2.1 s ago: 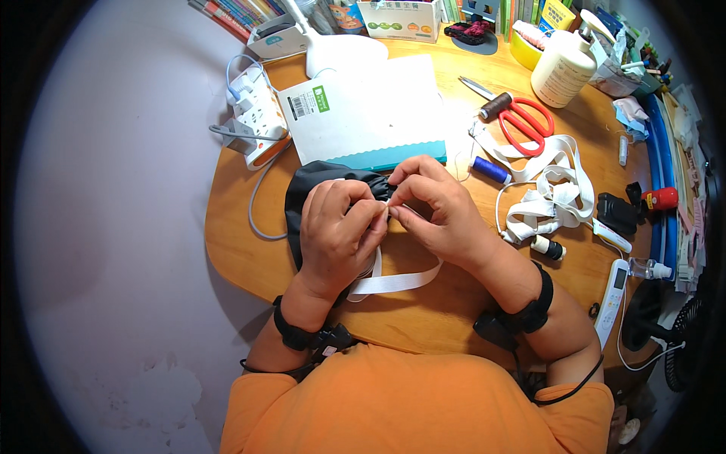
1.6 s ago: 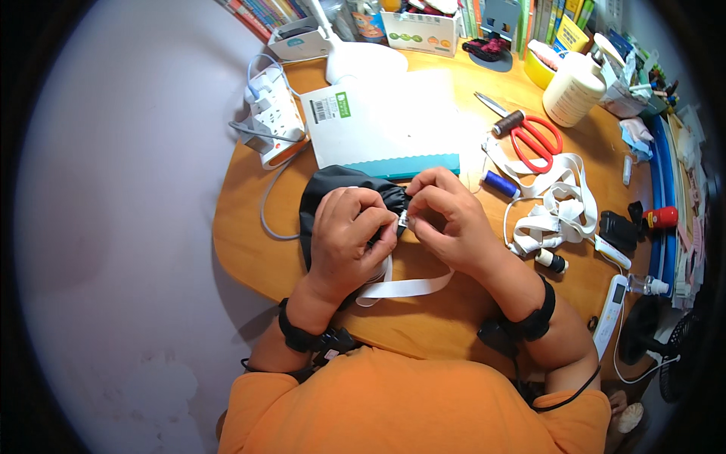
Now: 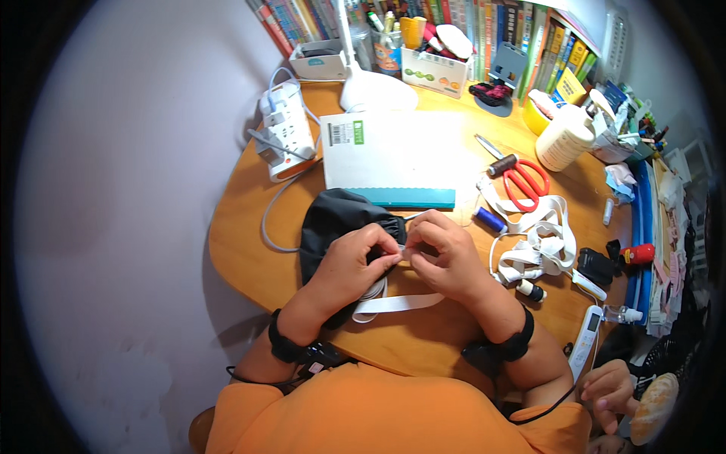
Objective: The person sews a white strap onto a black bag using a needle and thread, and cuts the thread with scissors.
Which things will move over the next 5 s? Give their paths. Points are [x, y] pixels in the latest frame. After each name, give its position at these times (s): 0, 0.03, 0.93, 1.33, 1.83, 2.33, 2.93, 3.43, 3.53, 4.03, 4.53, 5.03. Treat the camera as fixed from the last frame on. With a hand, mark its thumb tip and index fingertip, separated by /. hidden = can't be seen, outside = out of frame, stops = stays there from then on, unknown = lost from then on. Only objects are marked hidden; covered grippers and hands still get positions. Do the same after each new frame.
white strap: [406, 302] [404, 301] [403, 302] [402, 303] [402, 303] [403, 303] [399, 303] [403, 305] [404, 305] [400, 305] [398, 302] [392, 307]
left hand: [390, 258]/[384, 252] [388, 257]/[382, 251] [388, 257]/[381, 252] [376, 264]/[371, 256] [390, 267]/[384, 256] [391, 263]/[382, 261] [389, 263]/[383, 256] [388, 265]/[382, 258] [388, 265]/[383, 258] [389, 263]/[383, 259] [385, 261]/[381, 258] [373, 267]/[368, 265]
right hand: [407, 253]/[411, 246] [406, 254]/[409, 246] [406, 251]/[414, 247] [410, 250]/[417, 247] [408, 250]/[412, 247] [405, 255]/[411, 252] [399, 260]/[401, 255] [402, 261]/[407, 255] [401, 261]/[406, 254] [399, 261]/[407, 256] [401, 265]/[404, 258] [394, 267]/[388, 247]

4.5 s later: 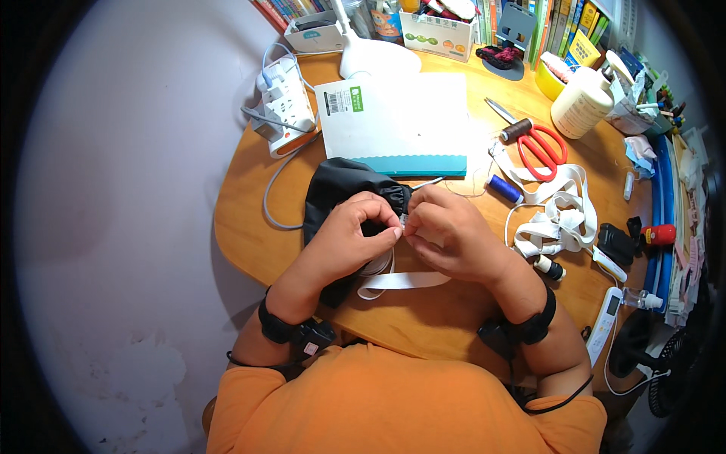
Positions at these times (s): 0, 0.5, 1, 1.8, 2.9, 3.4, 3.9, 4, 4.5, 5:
black fabric bag: [340, 197] [345, 196] [355, 202] [354, 197] [348, 197] [353, 193] [348, 199] [349, 198] [348, 200] [348, 223]
white strap: [411, 279] [403, 285] [392, 289] [403, 296] [407, 295] [418, 295] [424, 277] [423, 278] [424, 275] [378, 262]
red-handled scissors: [532, 142] [532, 142] [532, 142] [532, 142] [532, 142] [532, 142] [526, 139] [525, 139] [565, 123] [422, 251]
left hand: [397, 235]/[393, 232] [383, 242]/[377, 240] [370, 238]/[364, 232] [380, 241]/[380, 236] [401, 223]/[399, 221] [418, 219]/[415, 218] [397, 202]/[394, 203] [395, 201]/[393, 202] [391, 196]/[391, 198] [360, 162]/[364, 164]
right hand: [414, 239]/[417, 232] [406, 241]/[399, 220] [400, 244]/[402, 238] [395, 234]/[400, 236] [417, 214]/[422, 211] [429, 198]/[433, 197] [541, 156]/[546, 140] [538, 159]/[545, 144] [562, 136]/[572, 113] [424, 279]/[382, 246]

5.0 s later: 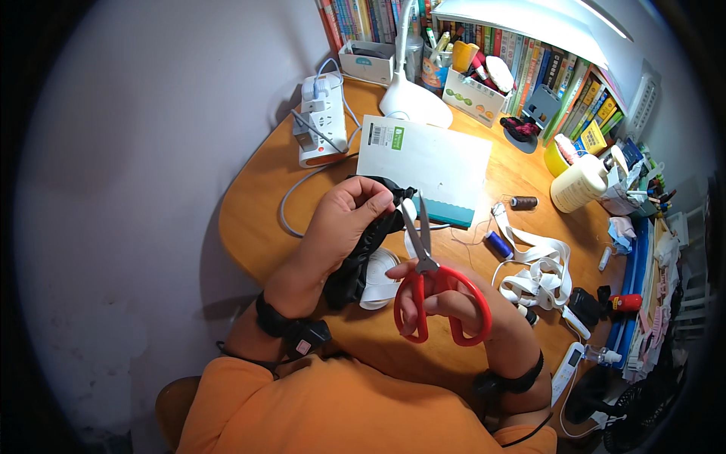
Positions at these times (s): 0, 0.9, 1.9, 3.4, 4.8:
black fabric bag: [363, 244] [366, 251] [379, 257] [378, 230] [354, 255]
white strap: [386, 284] [386, 291] [389, 293] [403, 290] [429, 291]
red-handled scissors: [433, 280] [436, 283] [437, 278] [539, 221] [539, 221]
left hand: [388, 193]/[389, 196] [395, 210]/[392, 206] [397, 213]/[396, 209] [388, 259]/[389, 242] [372, 220]/[374, 233]
right hand: [428, 304]/[395, 270] [430, 293]/[393, 285] [431, 287]/[396, 280] [446, 255]/[445, 242] [451, 240]/[445, 224]

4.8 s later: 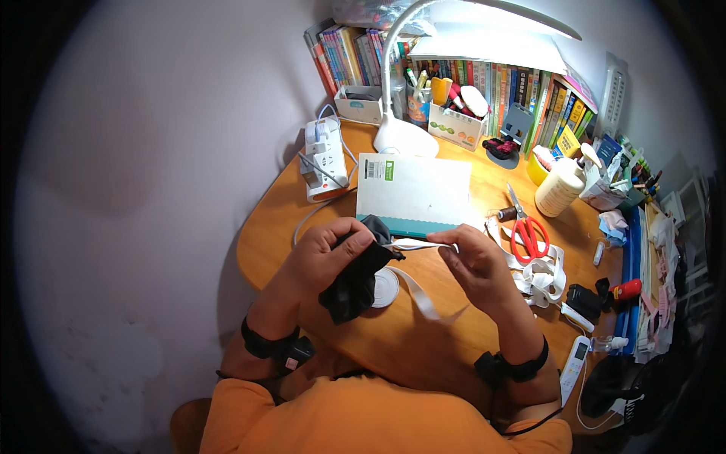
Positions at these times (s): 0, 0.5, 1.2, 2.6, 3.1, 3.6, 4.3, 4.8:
black fabric bag: [357, 270] [359, 295] [371, 291] [377, 306] [384, 300] [384, 285] [402, 285] [398, 286]
white strap: [425, 297] [405, 270] [376, 231] [374, 234] [370, 227] [377, 222] [388, 229] [387, 225]
left hand: [369, 238]/[373, 251] [348, 227]/[371, 243] [320, 253]/[322, 270] [373, 259]/[374, 269] [359, 295]/[361, 277] [353, 267]/[354, 249] [376, 312]/[376, 302] [373, 274]/[371, 265]
right hand: [441, 252]/[434, 239] [464, 235]/[457, 227] [445, 248]/[420, 251] [412, 278]/[410, 281] [426, 260]/[422, 258] [437, 257]/[446, 253] [448, 254]/[447, 250] [446, 259]/[446, 254]

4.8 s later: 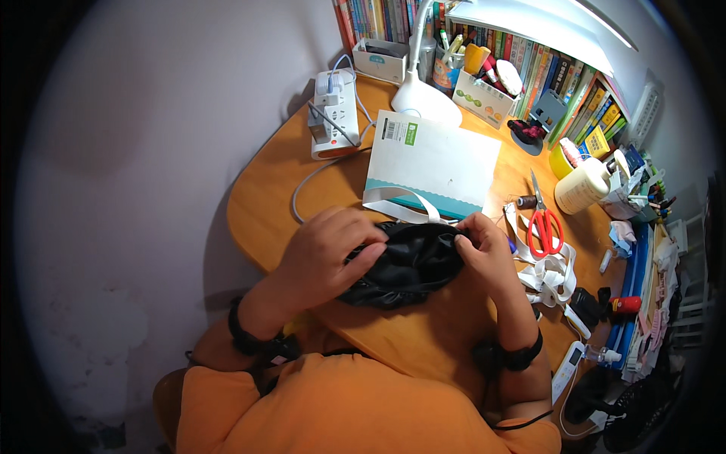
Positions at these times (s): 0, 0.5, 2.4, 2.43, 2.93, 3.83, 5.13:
black fabric bag: [405, 263] [385, 269] [404, 260] [393, 254] [345, 230] [345, 240] [355, 235]
white strap: [399, 194] [432, 173] [490, 179] [491, 179] [368, 239] [359, 214] [291, 254]
roll of white strap: hidden hidden [468, 256] [468, 256] [459, 243] stops
left hand: [382, 250]/[380, 239] [415, 162]/[421, 171] [392, 229]/[399, 209] [383, 221]/[390, 207] [326, 210]/[322, 187] [351, 185]/[347, 171] [286, 244]/[310, 181]
right hand: [457, 239]/[458, 233] [442, 251]/[434, 245] [564, 213]/[571, 207] [559, 214]/[565, 209] [434, 289]/[438, 276] [391, 244]/[397, 241] [367, 277]/[371, 272]

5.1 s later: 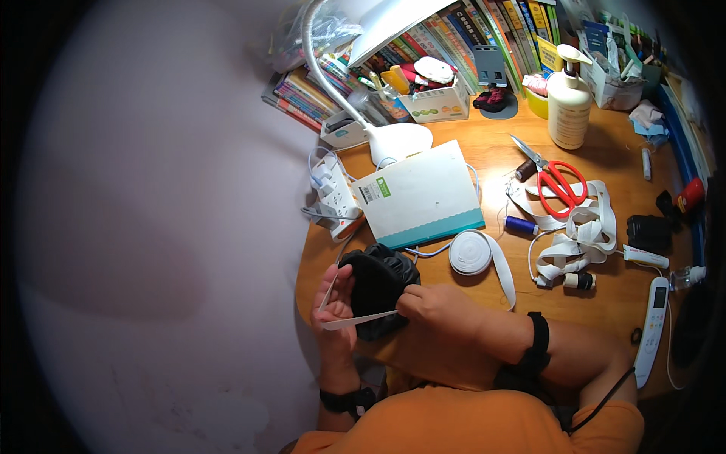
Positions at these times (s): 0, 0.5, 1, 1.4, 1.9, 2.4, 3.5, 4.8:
white strap: [335, 323] [336, 322] [347, 296] [352, 284] [363, 283] [349, 273] [368, 263] [385, 270]
red-handled scissors: [551, 179] [551, 179] [551, 179] [551, 179] [546, 172] [479, 213] [429, 293] [513, 173]
dark brown thread spool: [526, 169] [526, 169] [526, 169] [526, 169] [526, 169] [505, 173] [515, 171] hidden
left hand: [316, 320]/[332, 265] [318, 316]/[332, 265] [356, 311]/[331, 272] [381, 301]/[381, 293] [385, 301]/[390, 295] [372, 285]/[383, 280] [394, 256]/[409, 247] [447, 312]/[469, 310]
right hand: [411, 317]/[411, 312] [413, 321]/[413, 314] [410, 316]/[412, 312] [410, 297]/[413, 288] [557, 183]/[558, 165] [478, 219]/[466, 201] [413, 305]/[409, 282] [513, 180]/[511, 155]

